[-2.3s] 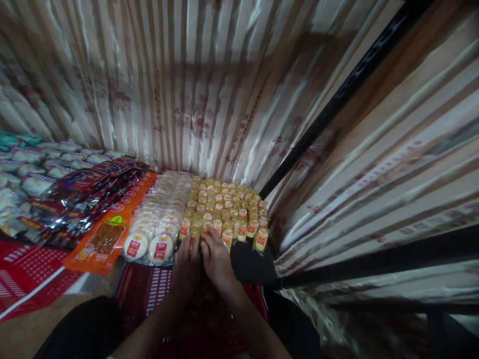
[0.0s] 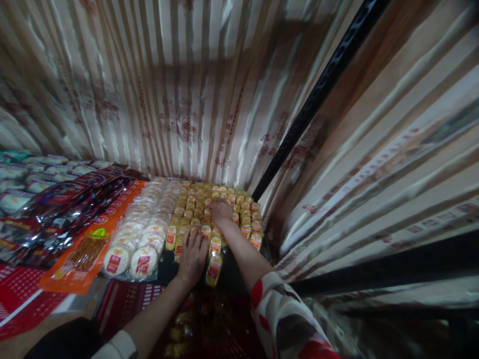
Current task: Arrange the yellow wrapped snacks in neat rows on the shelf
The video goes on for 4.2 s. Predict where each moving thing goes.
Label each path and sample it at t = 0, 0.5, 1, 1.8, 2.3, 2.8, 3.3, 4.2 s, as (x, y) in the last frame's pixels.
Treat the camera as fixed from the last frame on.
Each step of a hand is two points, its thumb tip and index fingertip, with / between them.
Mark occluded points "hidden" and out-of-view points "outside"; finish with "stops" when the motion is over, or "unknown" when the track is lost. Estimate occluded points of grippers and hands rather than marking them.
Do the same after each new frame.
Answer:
right hand: (212, 208)/(211, 210) (213, 207)/(211, 205) (210, 206)/(208, 209) (224, 211)/(218, 211) (219, 215)/(215, 216) (227, 209)/(222, 210) (221, 205)/(219, 206) (216, 206)/(213, 206)

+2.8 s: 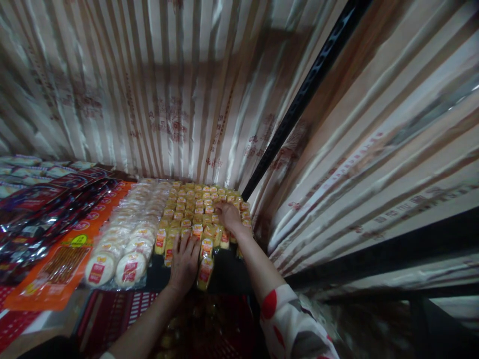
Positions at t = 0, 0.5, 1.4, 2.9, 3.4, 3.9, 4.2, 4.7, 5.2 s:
yellow wrapped snack with red label: (204, 275) (204, 275) (204, 275) (204, 275) (204, 278) (203, 281) (201, 284) (218, 266) (209, 250)
yellow wrapped snack with red label: (207, 249) (207, 249) (207, 249) (207, 249) (207, 249) (205, 247) (198, 243) stops
left hand: (196, 250)/(201, 241) (195, 250)/(201, 243) (197, 251)/(202, 242) (192, 255)/(200, 244) (199, 263)/(198, 252) (206, 254)/(199, 247) (200, 250)/(193, 242) (199, 248)/(192, 238) (197, 251)/(195, 247)
right hand: (218, 209)/(214, 210) (212, 205)/(210, 206) (207, 206)/(205, 206) (229, 235)/(226, 231) (204, 281)/(210, 256) (203, 287)/(205, 264) (198, 288)/(200, 264) (219, 262)/(222, 250) (209, 246)/(209, 236)

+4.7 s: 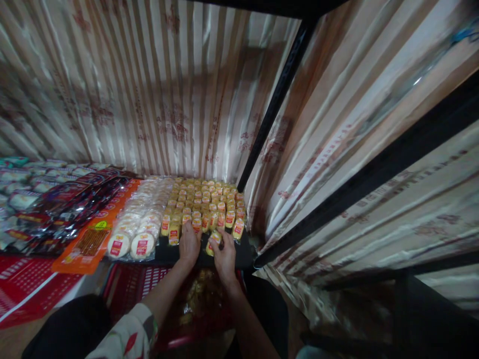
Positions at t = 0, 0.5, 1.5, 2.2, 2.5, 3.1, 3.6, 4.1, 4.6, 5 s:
yellow wrapped snack with red label: (213, 242) (207, 232) stops
left hand: (198, 230)/(192, 222) (197, 232)/(195, 229) (195, 237)/(195, 229) (204, 240)/(206, 232) (204, 240)/(206, 230) (205, 241)/(207, 230) (206, 241)/(207, 231) (206, 242)/(205, 230) (206, 242)/(206, 231) (207, 246)/(207, 234)
right hand: (213, 239)/(217, 230) (206, 228)/(207, 220) (208, 236)/(210, 229) (218, 226)/(215, 218) (220, 230)/(217, 219) (220, 229)/(224, 221) (225, 227)/(224, 219) (234, 227)/(238, 217) (235, 220)/(238, 210) (236, 234)/(246, 224)

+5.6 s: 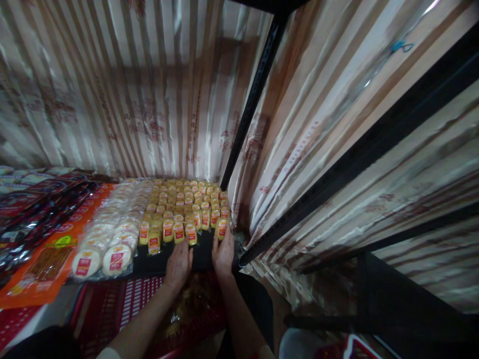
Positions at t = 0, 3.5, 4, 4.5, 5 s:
yellow wrapped snack with red label: hidden hidden (155, 298) (156, 310) (145, 281)
yellow wrapped snack with red label: (221, 229) (212, 226) stops
left hand: (190, 249)/(190, 238) (160, 304)/(165, 294) (155, 315)/(161, 304) (159, 315)/(164, 306) (144, 288)/(146, 279)
right hand: (219, 236)/(227, 223) (164, 289)/(160, 290) unknown

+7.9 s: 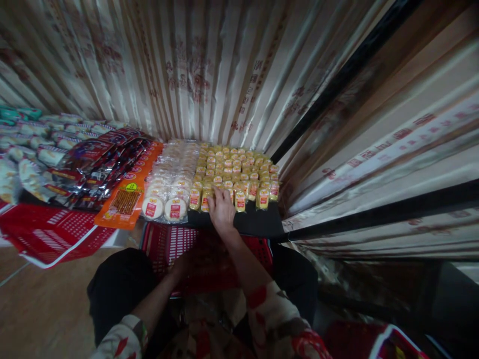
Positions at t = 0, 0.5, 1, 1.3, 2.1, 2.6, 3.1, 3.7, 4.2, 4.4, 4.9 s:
yellow wrapped snack with red label: (195, 199) (195, 199) (195, 199) (195, 199) (195, 199) (195, 199) (195, 204) (195, 209) (191, 213) (190, 214) (188, 218)
yellow wrapped snack with red label: (205, 202) (205, 202) (205, 202) (205, 202) (219, 223) (216, 212) (212, 200) (206, 198) stops
right hand: (210, 198)/(211, 189) (215, 199)/(216, 194) (218, 195)/(214, 196) (229, 205)/(225, 207) (228, 231)/(226, 234) (217, 217)/(216, 210) (212, 208)/(212, 209) (212, 207)/(211, 209) (202, 217)/(197, 209) (198, 221)/(198, 210) (201, 221)/(199, 212)

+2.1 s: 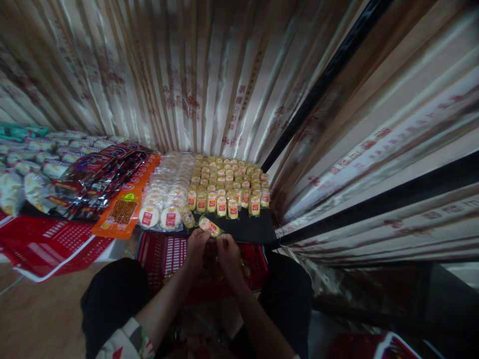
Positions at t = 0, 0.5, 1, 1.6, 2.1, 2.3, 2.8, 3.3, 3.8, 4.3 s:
yellow wrapped snack with red label: (187, 217) (187, 217) (186, 215) (184, 212) (181, 216) (181, 217) (179, 220) (178, 227) (180, 215) (182, 220)
yellow wrapped snack with red label: (210, 227) (207, 218) (204, 208) (198, 205) stops
left hand: (210, 231)/(208, 234) (204, 222)/(202, 219) (200, 215)/(201, 205) (189, 229)/(188, 221) (186, 230)/(185, 219) (186, 232)/(187, 221) (185, 236)/(189, 227) (189, 229)/(191, 215) (188, 222)/(186, 217) (190, 226)/(192, 220)
right hand: (221, 237)/(219, 241) (210, 224)/(210, 217) (206, 216)/(206, 217) (206, 215)/(205, 217) (196, 224)/(192, 217) (192, 229)/(192, 218) (196, 228)/(193, 220) (203, 223)/(198, 218) (196, 222)/(197, 214) (197, 223)/(193, 209)

